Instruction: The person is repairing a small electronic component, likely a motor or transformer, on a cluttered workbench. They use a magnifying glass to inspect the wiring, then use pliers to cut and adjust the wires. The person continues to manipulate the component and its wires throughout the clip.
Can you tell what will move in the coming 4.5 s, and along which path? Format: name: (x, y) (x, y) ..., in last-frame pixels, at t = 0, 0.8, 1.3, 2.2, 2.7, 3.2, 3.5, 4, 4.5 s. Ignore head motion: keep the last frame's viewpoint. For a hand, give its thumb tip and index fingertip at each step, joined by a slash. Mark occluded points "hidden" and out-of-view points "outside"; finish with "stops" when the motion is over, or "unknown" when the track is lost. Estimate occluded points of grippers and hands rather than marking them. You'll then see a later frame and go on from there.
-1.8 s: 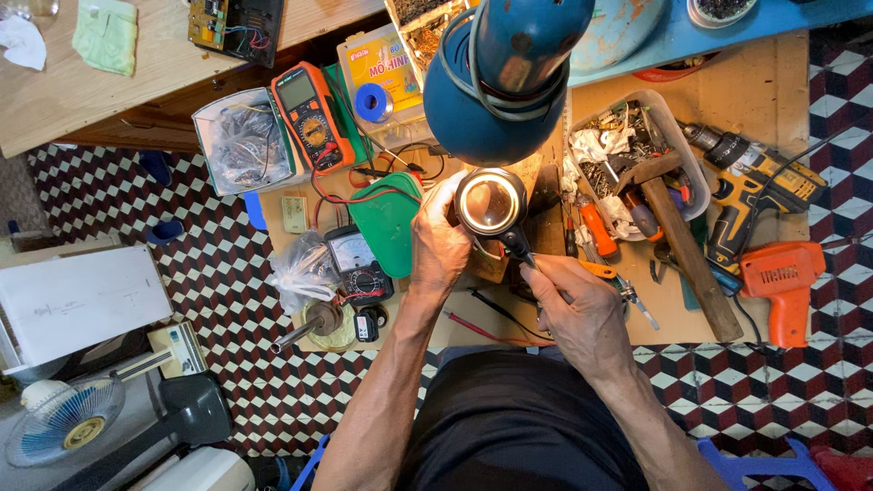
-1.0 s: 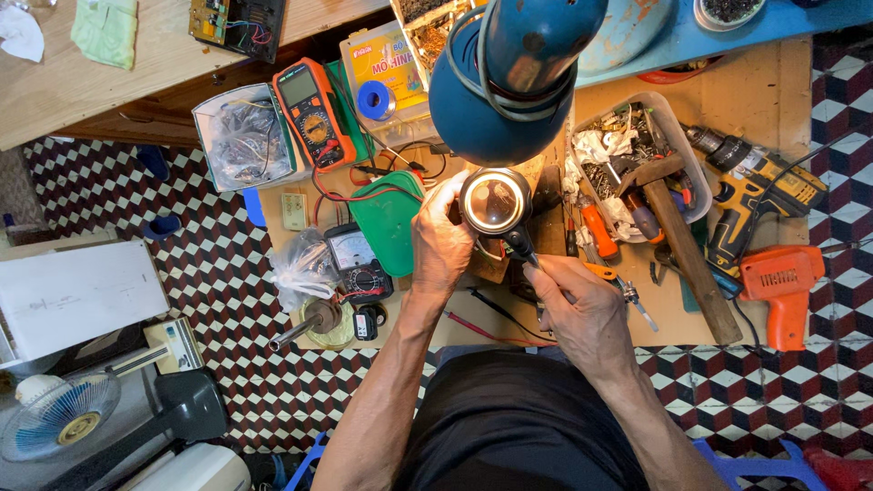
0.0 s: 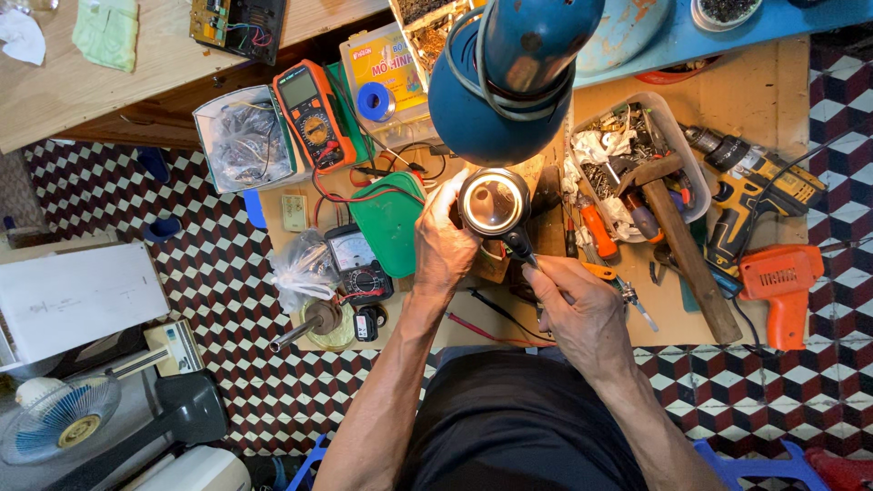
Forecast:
black magnifying glass: (494, 206) (492, 205) (499, 226) hidden hidden hidden hidden hidden hidden
small transformer with wire leads: (487, 205) (485, 205) (484, 210) (491, 216) (473, 221) (503, 177) (512, 190) (515, 202) (520, 202)
blue-handled pliers: hidden hidden hidden (583, 333) (583, 333) (583, 333) (583, 333) (576, 321) (633, 328)
left hand: (490, 204)/(468, 173) (486, 204)/(470, 176) (492, 203)/(479, 187) (496, 215)/(485, 205) (487, 201)/(477, 190) (527, 188)/(493, 148) (534, 209)/(506, 158) (531, 219)/(504, 177) (535, 219)/(508, 177)

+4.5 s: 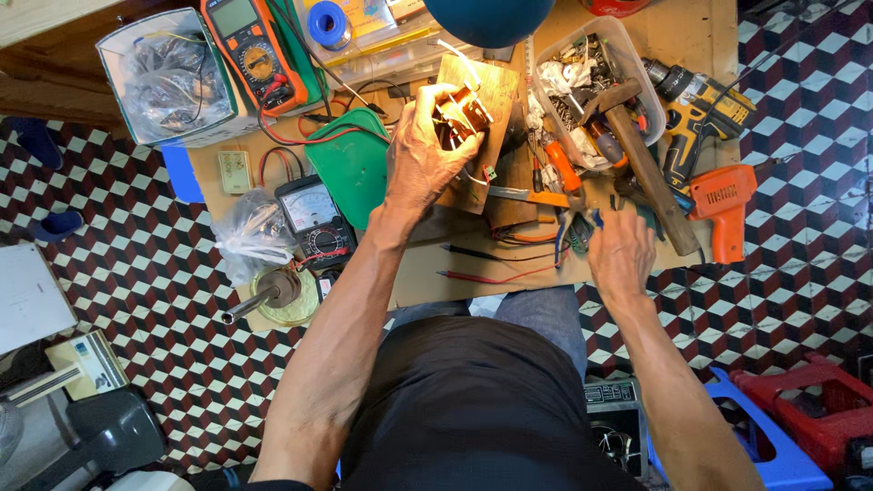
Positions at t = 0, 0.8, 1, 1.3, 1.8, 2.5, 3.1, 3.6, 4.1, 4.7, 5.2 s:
small transformer with wire leads: (461, 119) (454, 129) (454, 128) (456, 127) (444, 129) (443, 103) (440, 120) (431, 134) (428, 135) (433, 136) (453, 133)
orange-handled cutting pliers: hidden hidden hidden (533, 237) (588, 214) (547, 199) (529, 152) (512, 150) (510, 152) (557, 192) (625, 219)
red and black test leads: (488, 266) (480, 276) (487, 281) (484, 283) stops
left hand: (477, 137)/(448, 91) (475, 149)/(446, 100) (476, 148)/(446, 99) (476, 146)/(447, 97) (463, 146)/(439, 99) (464, 133)/(432, 85) (454, 145)/(430, 100) (445, 152)/(426, 105) (442, 152)/(421, 107) (447, 152)/(425, 110) (467, 152)/(445, 100)
right hand: (588, 231)/(593, 214) (525, 251)/(519, 244) (525, 255)/(518, 246) (530, 250)/(531, 239) (570, 210)/(581, 207) (539, 194)/(522, 198) (517, 148)/(536, 162) (510, 141)/(521, 143) (502, 151)/(517, 150) (537, 171)/(543, 183) (613, 187)/(577, 181)

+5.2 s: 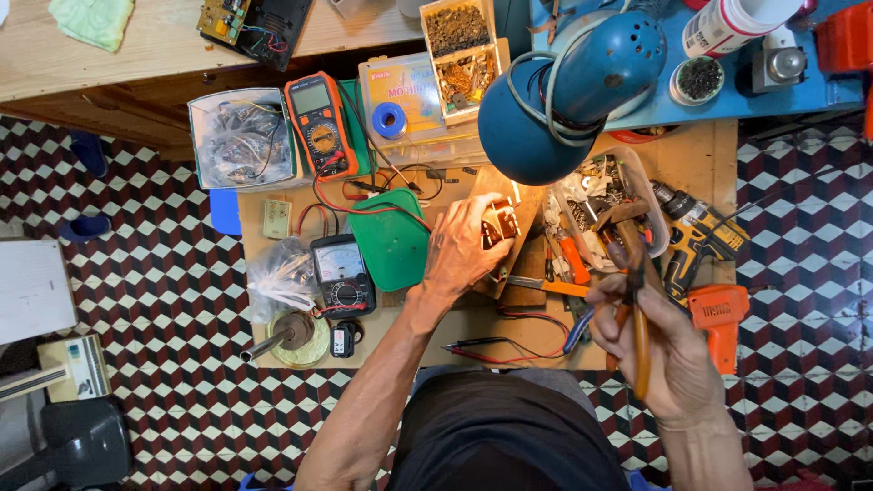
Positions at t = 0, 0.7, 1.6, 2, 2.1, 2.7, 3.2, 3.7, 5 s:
orange-handled cutting pliers: (636, 316) (546, 285) (536, 283) (532, 283) (532, 283) (533, 282) (532, 282) (534, 283) (532, 275)
left hand: (507, 241)/(496, 197) (503, 223)/(501, 202) (507, 220)/(500, 203) (504, 221)/(498, 205) stops
right hand: (633, 298)/(601, 285) (544, 285)/(523, 282) (531, 266)/(513, 274) (526, 263)/(511, 275) (525, 262)/(510, 274) (524, 260)/(508, 273) (522, 261)/(507, 275) (522, 264)/(510, 279) (519, 261)/(515, 281)

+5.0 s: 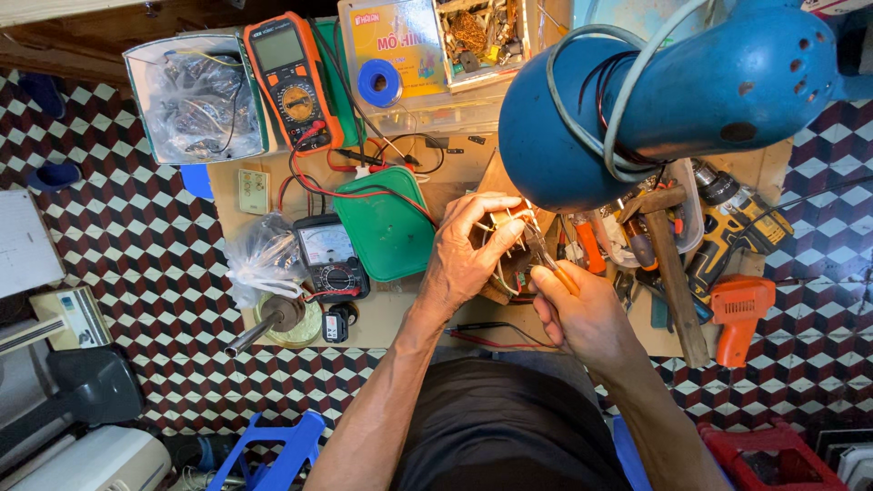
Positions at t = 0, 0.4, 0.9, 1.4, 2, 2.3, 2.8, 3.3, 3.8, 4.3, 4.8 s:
small transformer with wire leads: (506, 226) (506, 227) (508, 228) (510, 228) (518, 230) (486, 213) (434, 246) (477, 244) (516, 212) stops
orange-handled cutting pliers: (548, 266) (549, 264) (549, 261) (592, 282) (565, 259) (574, 252) (574, 252) hidden hidden hidden hidden
short grey wire: hidden hidden hidden hidden hidden hidden hidden hidden (562, 230) (701, 249) (692, 238)
orange utility knife: hidden hidden hidden (556, 277) (556, 277) (556, 277) (556, 273) (527, 302) stops
right hand: (539, 272)/(532, 294) (537, 272)/(535, 296) (538, 270)/(538, 298) (577, 287)/(574, 314) (571, 264)/(573, 256) (624, 244)/(618, 234) (596, 275)/(594, 270) (572, 249)/(570, 246) (576, 245)/(578, 241) (642, 261)/(642, 248) (586, 220)/(592, 206)

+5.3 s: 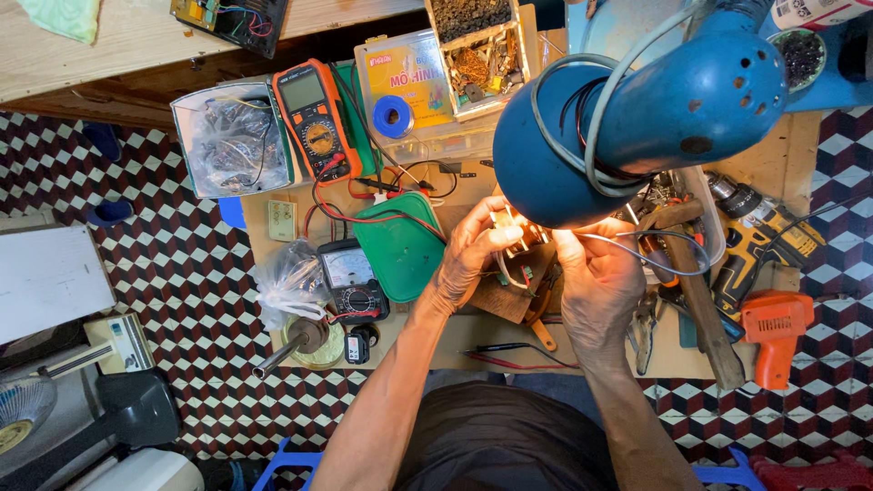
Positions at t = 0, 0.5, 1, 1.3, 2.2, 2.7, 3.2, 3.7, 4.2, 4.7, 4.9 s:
short grey wire: (668, 248) (665, 250) (658, 264) (654, 267) (652, 265) (655, 266) (654, 264) (651, 265) (654, 260) (666, 267) (663, 268)
right hand: (564, 234)/(575, 224) (563, 236)/(573, 222) (557, 248)/(572, 239) (552, 251)/(569, 241) (552, 239)/(571, 229) (556, 238)/(578, 232) (553, 236)/(576, 221) (552, 236)/(572, 222) (555, 236)/(574, 224) (565, 240)/(583, 234) (561, 243)/(582, 228)

